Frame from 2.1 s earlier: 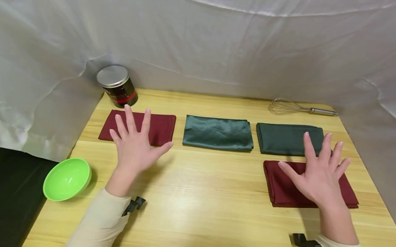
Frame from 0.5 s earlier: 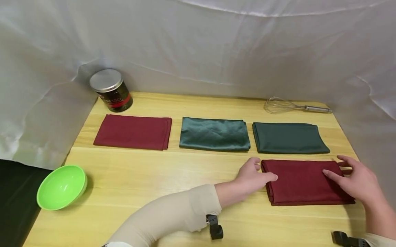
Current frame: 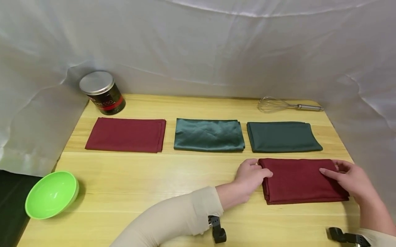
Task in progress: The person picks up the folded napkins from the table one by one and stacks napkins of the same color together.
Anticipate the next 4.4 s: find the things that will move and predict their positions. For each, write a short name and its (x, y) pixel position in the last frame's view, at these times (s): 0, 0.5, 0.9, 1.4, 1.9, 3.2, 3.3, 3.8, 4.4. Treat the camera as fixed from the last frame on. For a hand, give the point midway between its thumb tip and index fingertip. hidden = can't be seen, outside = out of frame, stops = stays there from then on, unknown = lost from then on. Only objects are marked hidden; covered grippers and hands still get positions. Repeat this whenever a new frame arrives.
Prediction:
dark red folded napkin: (303, 181) (305, 181) (306, 181) (305, 182) (303, 180) (247, 153) (241, 150) (209, 141) (174, 132)
left hand: (267, 166) (272, 170) (276, 171) (272, 169) (268, 166) (215, 133) (208, 130) (178, 120) (146, 113)
right hand: (327, 164) (326, 165) (326, 165) (328, 165) (330, 167) (282, 149) (277, 146) (246, 138) (215, 129)

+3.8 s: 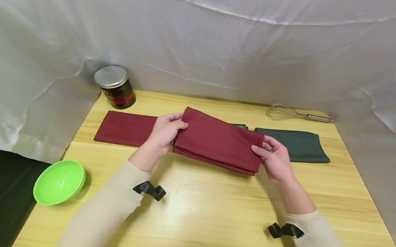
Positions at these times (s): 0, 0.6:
dark red folded napkin: (219, 141) (186, 131)
left hand: (188, 119) (157, 110)
right hand: (255, 142) (224, 131)

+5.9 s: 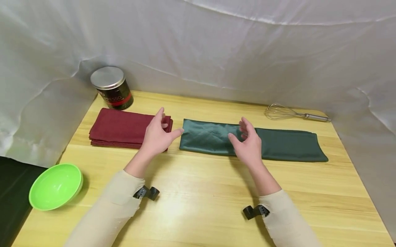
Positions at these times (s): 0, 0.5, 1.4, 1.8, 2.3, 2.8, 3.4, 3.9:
left hand: (174, 118) (187, 126) (186, 129) (188, 128) (187, 128) (188, 128) (190, 128) (192, 128)
right hand: (236, 126) (245, 132) (244, 135) (242, 133) (242, 131) (238, 130) (243, 132) (248, 134)

